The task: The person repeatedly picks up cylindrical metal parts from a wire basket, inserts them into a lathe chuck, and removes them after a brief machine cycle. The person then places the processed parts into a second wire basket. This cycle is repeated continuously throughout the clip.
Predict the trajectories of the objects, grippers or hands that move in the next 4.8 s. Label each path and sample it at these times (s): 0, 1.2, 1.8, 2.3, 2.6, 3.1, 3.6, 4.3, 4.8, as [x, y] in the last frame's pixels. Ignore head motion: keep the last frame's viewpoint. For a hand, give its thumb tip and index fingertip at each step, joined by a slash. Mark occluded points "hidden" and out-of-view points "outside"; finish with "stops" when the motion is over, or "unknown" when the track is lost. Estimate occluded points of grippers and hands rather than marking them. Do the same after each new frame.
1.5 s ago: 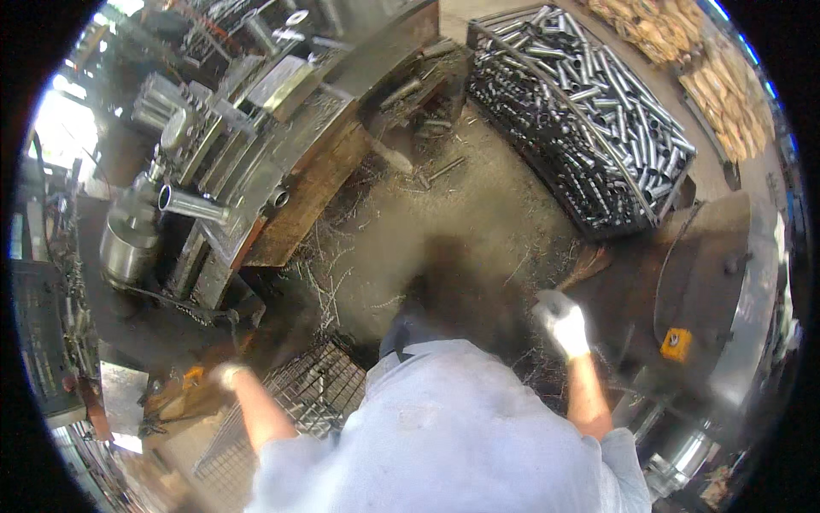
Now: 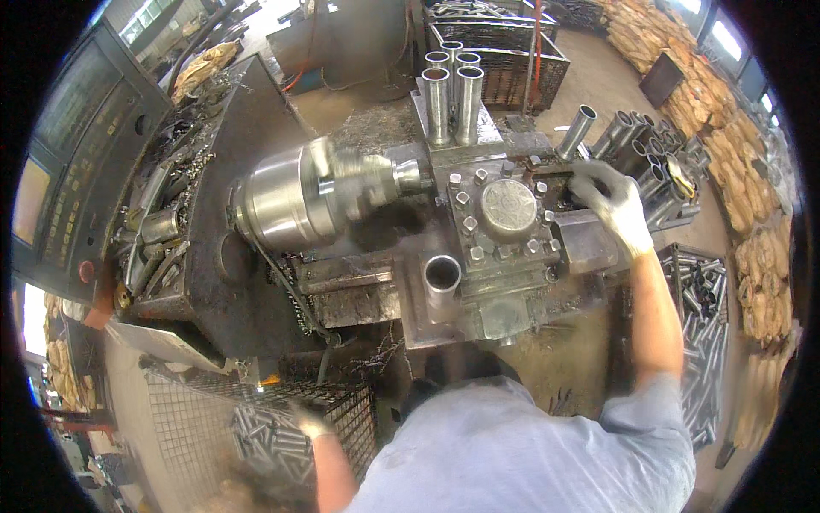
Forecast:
flared steel tube: [410, 172] [407, 170] [521, 69] [400, 343] [428, 332] [525, 308] stops
flared steel tube: [442, 285] [442, 285] [442, 285] [442, 285] [442, 285] [439, 274] [355, 331] [397, 194] [409, 174]
split metal clamping sleeve: hidden hidden [516, 76] [430, 351] [411, 345] [416, 329] [422, 313] [437, 188] hidden
left hand: [288, 398]/[299, 396] [316, 217]/[280, 182] [317, 210]/[282, 170] [411, 318]/[408, 306] [393, 320]/[407, 313] [454, 292]/[423, 254] [305, 305]/[348, 291] [393, 260]/[389, 250] [336, 385]/[339, 385]
right hand: [581, 186]/[578, 171] [419, 193]/[428, 191] [526, 126]/[540, 81] [423, 362]/[428, 344] [441, 371]/[445, 349] [509, 323]/[522, 303] [420, 324]/[428, 307] [457, 220]/[428, 147] [434, 194]/[432, 175]

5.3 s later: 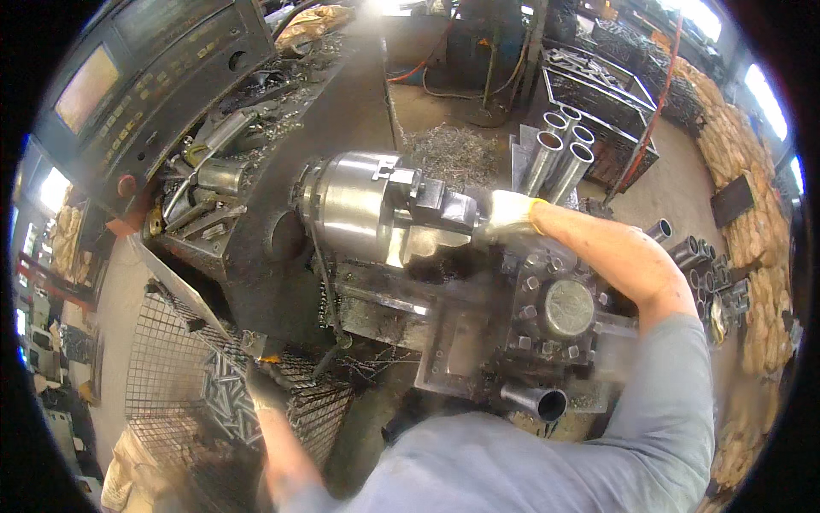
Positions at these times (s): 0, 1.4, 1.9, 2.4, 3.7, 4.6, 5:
flared steel tube: [533, 401] [533, 401] [533, 401] [379, 509] outside stops
left hand: [248, 361]/[262, 366] [190, 154]/[165, 132] [403, 445]/[397, 437] outside/[360, 511] outside outside unknown
right hand: [475, 243]/[478, 224] [640, 390]/[647, 373] [559, 424]/[570, 394] [383, 481]/[372, 464] unknown

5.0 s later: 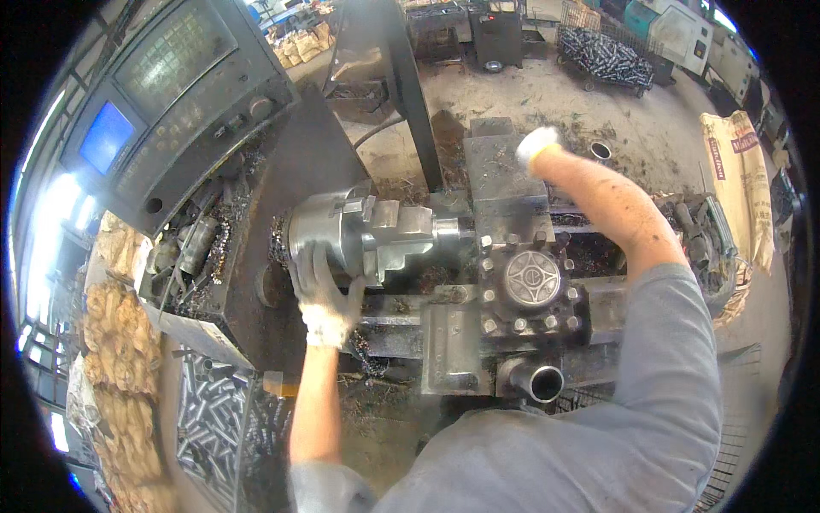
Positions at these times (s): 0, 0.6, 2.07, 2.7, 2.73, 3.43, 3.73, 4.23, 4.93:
flared steel tube: [534, 381] [534, 381] [534, 381] [368, 383] [366, 382] [462, 199] [454, 228] [444, 222] [438, 244]
split metal clamping sleeve: hidden hidden [434, 379] [448, 343] [446, 344] hidden hidden hidden hidden
left hand: [357, 281]/[324, 243] [354, 255]/[324, 214] [397, 354]/[426, 360] [364, 345]/[388, 350] [358, 342]/[383, 347] [366, 359]/[372, 348] [338, 403]/[346, 398] [281, 400]/[291, 394] [237, 194]/[202, 163]
right hand: [532, 170]/[532, 164] [464, 247]/[468, 237] [638, 450]/[661, 430] [448, 365]/[463, 347] [445, 361]/[461, 343] [502, 193]/[485, 175] [477, 254]/[472, 227] [454, 248]/[454, 226] [479, 397]/[465, 403]

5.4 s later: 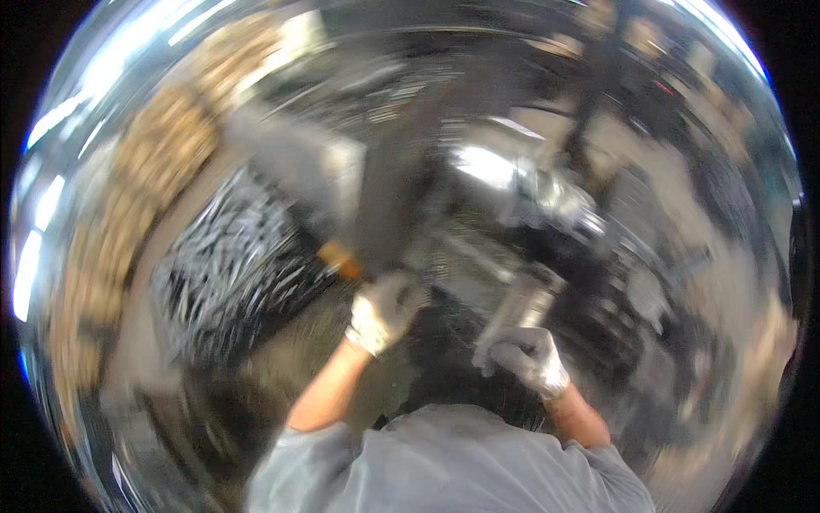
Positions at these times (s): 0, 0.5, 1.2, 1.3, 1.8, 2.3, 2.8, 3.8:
steel tube: hidden hidden hidden hidden hidden [186, 295] [182, 298] [201, 349]
steel tube: hidden hidden hidden hidden hidden [189, 251] [202, 271] [181, 311]
left hand: [410, 295]/[405, 282] outside outside/[252, 512] [239, 494]/[242, 490] [193, 387]/[199, 389] [205, 321]/[199, 316] [180, 296]/[184, 304] [196, 353]/[205, 351]
right hand: [492, 349]/[478, 350] [281, 426]/[284, 425] [211, 495]/[217, 502] [212, 488]/[218, 491] [172, 365]/[174, 372] [189, 258]/[198, 248] [193, 274]/[206, 276] [185, 321]/[186, 315]

